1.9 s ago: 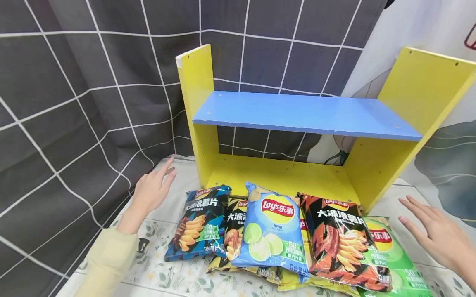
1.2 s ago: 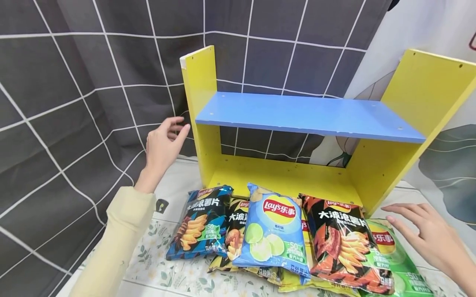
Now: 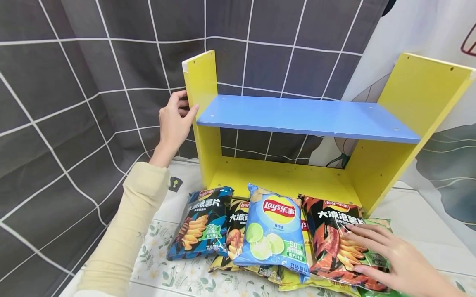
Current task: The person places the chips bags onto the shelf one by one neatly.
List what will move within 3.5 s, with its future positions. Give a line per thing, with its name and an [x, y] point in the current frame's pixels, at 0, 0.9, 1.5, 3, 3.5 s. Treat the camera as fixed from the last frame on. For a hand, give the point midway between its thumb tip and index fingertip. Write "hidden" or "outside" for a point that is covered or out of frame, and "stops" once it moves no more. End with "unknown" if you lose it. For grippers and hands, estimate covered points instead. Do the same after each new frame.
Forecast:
red and black chips bag: [341, 243] [337, 236] [339, 234] [351, 215] hidden
right hand: [353, 255] [352, 254] [361, 249] [390, 235] unknown

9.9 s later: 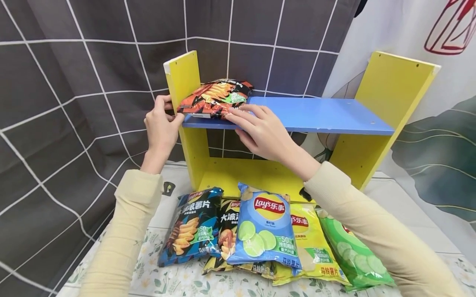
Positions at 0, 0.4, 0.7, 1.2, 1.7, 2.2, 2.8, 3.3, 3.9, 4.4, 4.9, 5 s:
light blue lime Lay's chips bag: [265, 226] [265, 226] [265, 226] [265, 226] [265, 226] [265, 226] [265, 226] [265, 226] [265, 222] [266, 220] [275, 204] [275, 202]
right hand: [234, 122] [248, 146] [256, 160] [263, 198] [263, 230] [263, 243] [264, 248] [268, 245] [274, 236] [282, 224] [288, 218] [291, 216]

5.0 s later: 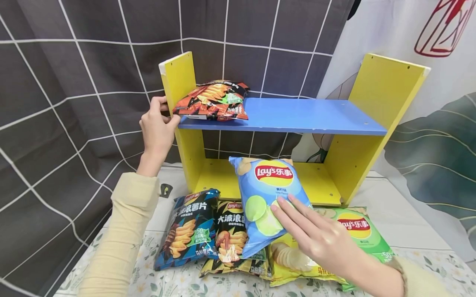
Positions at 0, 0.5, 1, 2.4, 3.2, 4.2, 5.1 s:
light blue lime Lay's chips bag: [272, 202] [290, 186] [307, 152] [285, 106] [279, 107] [279, 103] [279, 102]
right hand: [288, 216] [311, 212] [331, 179] [300, 108] [290, 112] [290, 118] [285, 116]

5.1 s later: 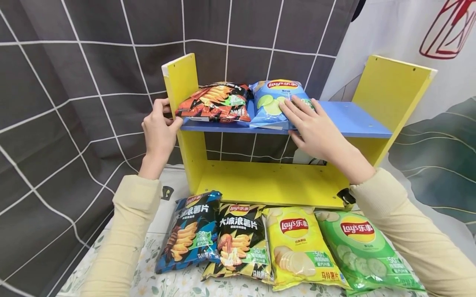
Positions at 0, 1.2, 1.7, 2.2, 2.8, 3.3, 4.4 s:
right hand: [288, 118] [302, 141] [311, 170] [321, 201] [346, 229] [356, 260] [362, 273]

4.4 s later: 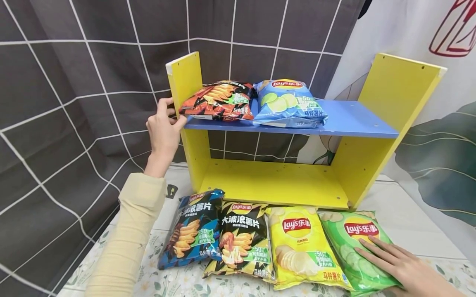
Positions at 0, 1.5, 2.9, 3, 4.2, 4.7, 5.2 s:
green cucumber Lay's chips bag: [364, 252] [371, 235] [388, 193] [389, 191] [370, 110] [358, 101] [350, 101]
right hand: [367, 275] [395, 261] [429, 223] [429, 220] [412, 115] [390, 106] [378, 104]

